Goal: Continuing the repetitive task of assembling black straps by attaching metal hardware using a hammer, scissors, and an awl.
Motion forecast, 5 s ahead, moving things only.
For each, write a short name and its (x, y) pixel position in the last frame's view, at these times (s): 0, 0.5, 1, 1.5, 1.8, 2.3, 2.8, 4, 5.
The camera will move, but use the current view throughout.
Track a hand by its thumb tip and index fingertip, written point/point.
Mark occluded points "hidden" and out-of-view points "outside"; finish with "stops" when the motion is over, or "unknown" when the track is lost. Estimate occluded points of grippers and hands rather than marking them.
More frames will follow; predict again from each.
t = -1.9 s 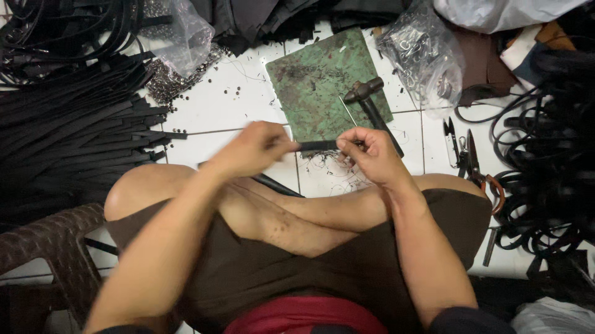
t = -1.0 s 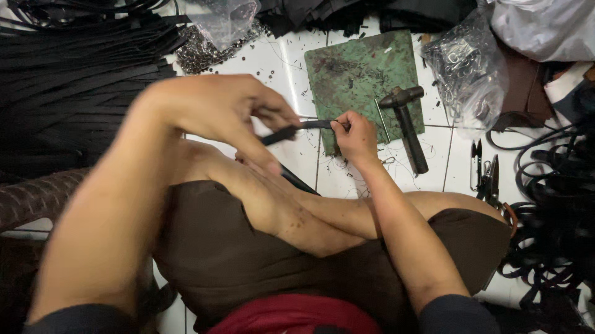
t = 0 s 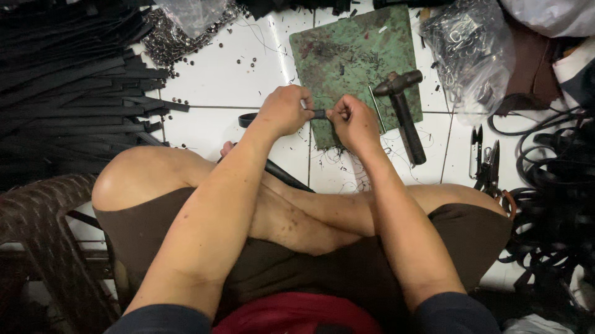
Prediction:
black strap: (253, 119) (254, 121) (261, 114) (328, 141) (332, 149) (339, 159) (277, 144) (337, 144) (266, 129)
metal snap hook: (338, 114) (334, 113) (343, 114) (371, 127) (371, 127) hidden hidden hidden (340, 109)
orange-handled scissors: (495, 180) (495, 180) (495, 180) (495, 180) (494, 182) (572, 213) (379, 217) (414, 220) (496, 192)
left hand: (309, 114)/(311, 109) (315, 115)/(317, 111) (327, 116)/(326, 113) (344, 152)/(352, 141) (351, 157)/(358, 148) (363, 163)/(365, 162) (366, 161)/(365, 163) (359, 150)/(368, 145) (323, 119)/(317, 110)
right hand: (329, 114)/(333, 115) (332, 113)/(335, 115) (338, 119)/(337, 112) (436, 143)/(444, 127) (490, 208)/(509, 194) (534, 231)/(569, 209) (368, 229)/(365, 216) (408, 204)/(412, 193) (403, 119)/(398, 110)

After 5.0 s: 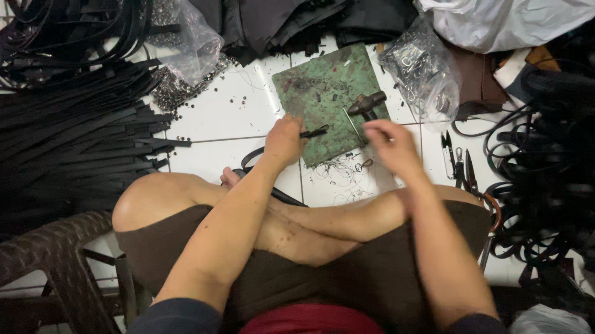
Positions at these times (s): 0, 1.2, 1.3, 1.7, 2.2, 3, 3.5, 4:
black strap: (257, 155) (317, 146) (317, 147) (319, 149) (321, 149) (295, 137) (245, 151) (248, 157)
metal snap hook: (319, 131) (344, 150) (348, 150) (355, 151) (357, 150) (317, 137) stops
left hand: (306, 141)/(300, 134) (337, 144)/(333, 158) (339, 152)/(337, 158) (337, 156)/(339, 154) (338, 156)/(340, 154) (299, 118)/(293, 121) (296, 135)/(290, 138) (297, 134)/(292, 138)
right hand: (373, 132)/(367, 124) (339, 150)/(341, 150) (339, 148)/(343, 151) (346, 153)/(344, 151) (344, 153)/(344, 152) (307, 136)/(308, 137) (303, 138)/(309, 141) (308, 138)/(319, 141)

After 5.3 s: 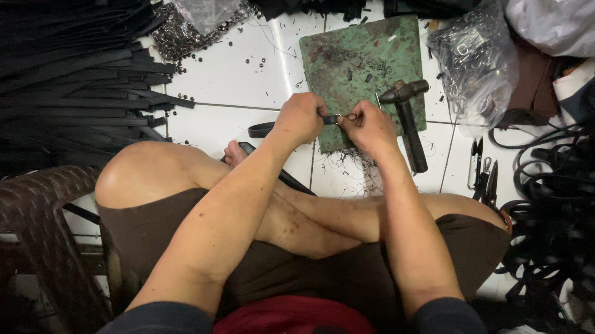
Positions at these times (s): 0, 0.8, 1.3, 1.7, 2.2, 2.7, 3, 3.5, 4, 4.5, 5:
thin metal awl: (378, 100) (378, 100) (378, 100) (378, 100) (378, 100) (386, 111) (373, 124) (366, 114) (349, 117) stops
right hand: (341, 122)/(351, 120) (336, 122)/(339, 118) (338, 121)/(338, 119) (335, 122)/(339, 118) (362, 118)/(364, 113) (380, 127)/(386, 122) (377, 119)/(376, 104) (359, 109)/(351, 108) (346, 114)/(339, 117) (346, 114)/(338, 117) (336, 117)/(332, 120)

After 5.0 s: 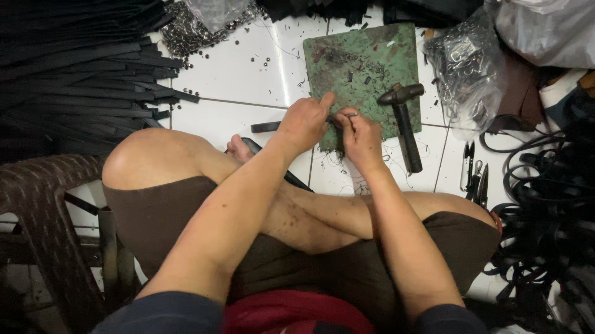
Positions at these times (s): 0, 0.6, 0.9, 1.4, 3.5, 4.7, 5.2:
black strap: (268, 126) (268, 129) (267, 128) (269, 127) (348, 212) (75, 104) hidden
thin metal awl: (347, 115) (349, 122) (343, 122) (339, 121) outside outside (382, 276)
dark-handled hammer: (404, 122) (404, 122) (407, 118) (373, 137) (404, 115) stops
left hand: (323, 124)/(327, 106) (342, 121)/(344, 116) (336, 122)/(341, 117) (335, 123)/(336, 120) (328, 223)/(321, 220) outside outside
right hand: (339, 113)/(335, 117) (335, 120)/(333, 118) (393, 122)/(410, 111) (379, 152)/(375, 126) (359, 289)/(352, 283) (376, 330)/(367, 309) (366, 263)/(361, 249)

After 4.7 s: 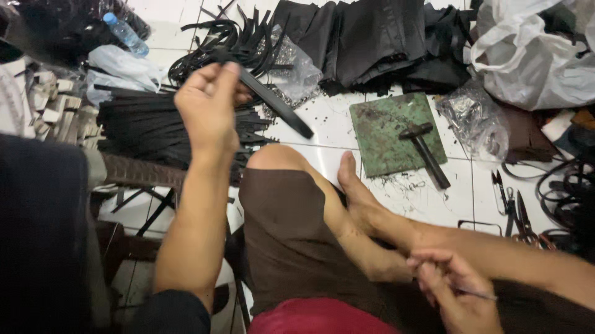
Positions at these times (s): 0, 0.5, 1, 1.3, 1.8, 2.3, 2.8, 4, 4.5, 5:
orange-handled scissors: (527, 230) (527, 230) (527, 230) (527, 230) (527, 230) (527, 230) (527, 230) (527, 230) (527, 230) (490, 227)
thin metal awl: (457, 289) (420, 244) (423, 241) (419, 295) (423, 243) (418, 192) hidden (417, 217) stops
left hand: (234, 68)/(232, 75) (234, 71)/(223, 57) (245, 86)/(253, 84) (290, 148)/(286, 144) (306, 169)/(294, 158) (216, 131)/(214, 124) (228, 125)/(225, 119) (377, 162)/(381, 163) (379, 160)/(380, 160) (381, 158)/(382, 160)
right hand: (427, 267)/(417, 255) (412, 237)/(407, 230) (415, 237)/(399, 240) (412, 288)/(395, 277) (433, 242)/(419, 243) (421, 199)/(422, 201) (405, 207)/(409, 206) (447, 171)/(444, 171) (480, 191)/(478, 190) (543, 262)/(549, 255)

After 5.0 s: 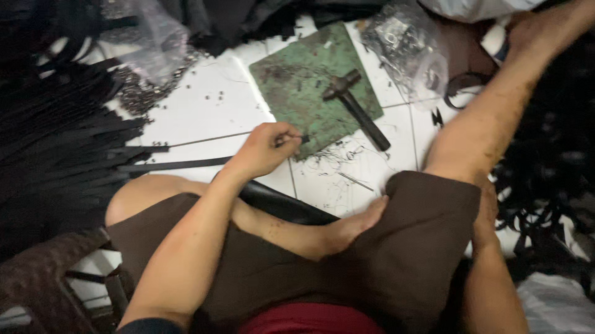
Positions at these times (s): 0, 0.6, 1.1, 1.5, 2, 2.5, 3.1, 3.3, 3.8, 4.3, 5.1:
orange-handled scissors: (442, 196) (387, 202) (339, 174) (344, 176) (353, 187) (361, 184) (354, 181) (489, 190) (482, 220) stops
black strap: (200, 163) (192, 174) (194, 173) (195, 173) (206, 113) (209, 123) (213, 161) (202, 162) (201, 164) (204, 165) (221, 139)
metal snap hook: (354, 153) (354, 153) (354, 153) (354, 153) (354, 153) (354, 153) (354, 153) (354, 153) (354, 153) (347, 149) (332, 141)
left hand: (298, 141)/(299, 141) (299, 142)/(303, 143) (297, 146)/(306, 143) (298, 145)/(305, 142) (299, 144)/(305, 143) (302, 142)/(304, 137) (301, 146)/(306, 143) (288, 130)/(290, 129) (293, 138)/(297, 132) (296, 148)/(300, 142) (306, 146)/(304, 148)
right hand: (475, 183)/(479, 172) (375, 211)/(399, 187) (338, 194)/(343, 163) (340, 192)/(341, 163) (349, 206)/(350, 172) (355, 202)/(361, 178) (354, 194)/(360, 173) (481, 185)/(493, 173) (501, 189)/(508, 182) (351, 156)/(349, 152) (336, 144)/(339, 137)

